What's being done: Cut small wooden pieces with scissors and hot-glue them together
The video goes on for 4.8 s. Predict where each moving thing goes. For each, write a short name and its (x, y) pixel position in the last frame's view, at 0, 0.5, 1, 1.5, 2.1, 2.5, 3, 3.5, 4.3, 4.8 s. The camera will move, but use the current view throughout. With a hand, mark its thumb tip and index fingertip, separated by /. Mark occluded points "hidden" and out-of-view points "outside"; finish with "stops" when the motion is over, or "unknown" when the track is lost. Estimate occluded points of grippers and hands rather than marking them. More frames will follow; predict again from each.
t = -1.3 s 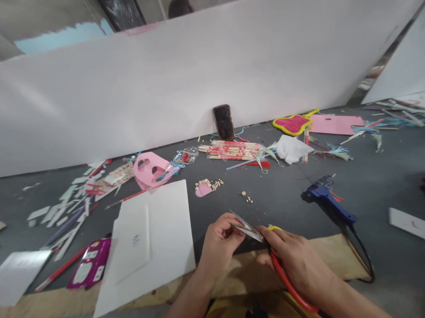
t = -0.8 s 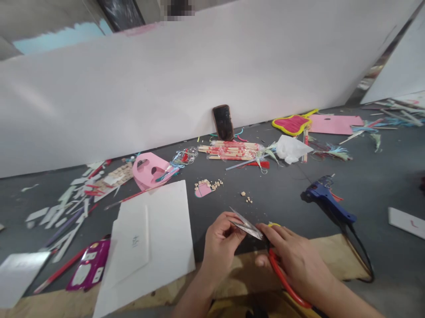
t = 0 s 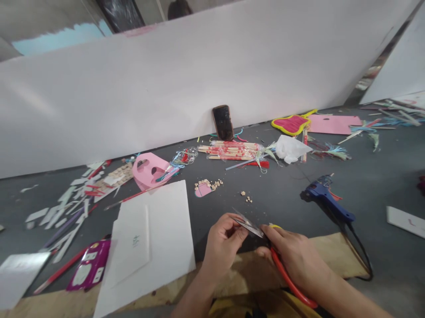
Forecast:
right hand: (259, 246)/(259, 234) (261, 250)/(256, 227) (258, 243)/(260, 235) (259, 251)/(257, 225) (257, 242)/(260, 235) (257, 249)/(256, 223) (255, 242)/(258, 234) (254, 241)/(259, 237) (255, 240)/(259, 236) (254, 241)/(260, 242)

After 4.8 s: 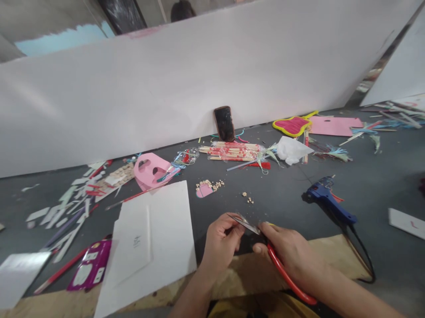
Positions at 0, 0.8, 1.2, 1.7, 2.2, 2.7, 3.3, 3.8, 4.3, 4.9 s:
red and yellow scissors: (264, 238) (263, 239) (263, 242) (273, 224) (267, 235) (266, 236) (267, 235) stops
left hand: (244, 221)/(248, 231) (244, 225)/(251, 233) (242, 223)/(247, 232) (236, 218)/(240, 219) (245, 221)/(246, 224) (247, 222)/(249, 230) (245, 222)/(247, 226) (249, 222)/(250, 227) (246, 225)/(250, 229) (247, 222)/(249, 223)
right hand: (256, 242)/(261, 243) (252, 244)/(258, 238) (253, 242)/(259, 247) (264, 235)/(266, 218) (260, 252)/(258, 226) (256, 246)/(257, 229) (258, 246)/(258, 225) (258, 238)/(261, 236) (255, 248)/(256, 225) (257, 236)/(263, 235)

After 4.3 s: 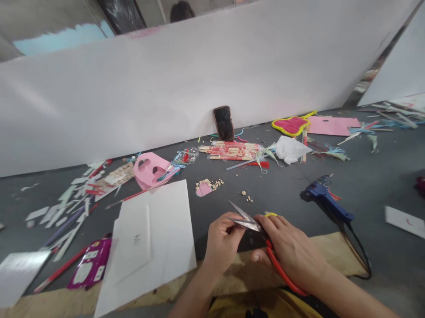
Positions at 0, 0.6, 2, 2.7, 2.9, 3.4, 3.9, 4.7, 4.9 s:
left hand: (245, 222)/(249, 227) (246, 219)/(248, 221) (244, 213)/(246, 220) (247, 217)/(250, 222) (247, 219)/(252, 224) (247, 218)/(249, 223) (248, 223)/(254, 228) (245, 219)/(247, 222) (245, 219)/(247, 222)
right hand: (254, 245)/(255, 223) (256, 233)/(262, 232) (254, 238)/(259, 230) (258, 243)/(258, 219) (256, 243)/(258, 222) (260, 238)/(261, 232) (257, 240)/(259, 230) (254, 236)/(259, 236) (254, 243)/(257, 221)

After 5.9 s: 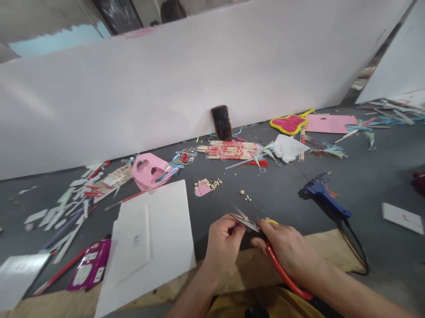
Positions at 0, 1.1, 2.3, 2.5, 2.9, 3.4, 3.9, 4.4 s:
red and yellow scissors: (264, 234) (275, 227) (275, 231) (278, 227) (271, 232) stops
thin wooden stick: (236, 223) (241, 216) (245, 222) (245, 217) (239, 221) stops
right hand: (254, 236)/(258, 235) (269, 242)/(267, 216) (266, 236)/(267, 228) (268, 241)/(268, 216) (263, 246)/(262, 224) (260, 250)/(259, 221) (259, 236)/(263, 228) (260, 244)/(260, 220)

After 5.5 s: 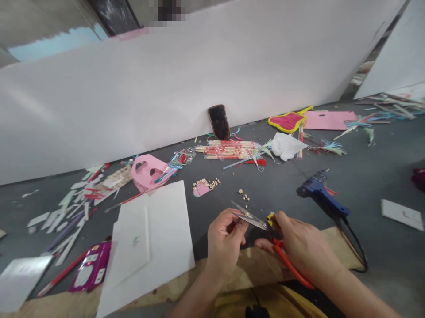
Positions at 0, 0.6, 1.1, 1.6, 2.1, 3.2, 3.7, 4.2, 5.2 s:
right hand: (260, 236)/(275, 230) (257, 233)/(268, 235) (259, 233)/(271, 233) (258, 234)/(267, 230) (259, 230)/(270, 233) (258, 231)/(269, 234) (254, 241)/(265, 230) (254, 233)/(265, 237) (256, 231)/(266, 232)

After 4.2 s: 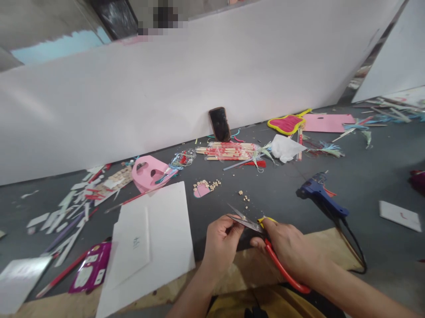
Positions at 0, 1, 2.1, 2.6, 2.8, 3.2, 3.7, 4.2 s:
red and yellow scissors: (264, 233) (266, 228) (291, 211) (289, 214) (284, 217) (272, 221) stops
thin wooden stick: (234, 225) (236, 222) hidden hidden (232, 203) (231, 214) stops
left hand: (243, 220)/(247, 226) (245, 217)/(248, 228) (238, 207)/(241, 207) (243, 201)/(244, 205) (247, 199)/(244, 203) (246, 208)/(236, 204) (247, 208)/(236, 205) (246, 206)/(231, 202)
right hand: (254, 233)/(265, 237) (256, 232)/(267, 232) (282, 213)/(294, 219) (279, 216)/(291, 221) (272, 224)/(285, 222) (263, 229)/(276, 228) (263, 225)/(276, 221) (264, 232)/(278, 228)

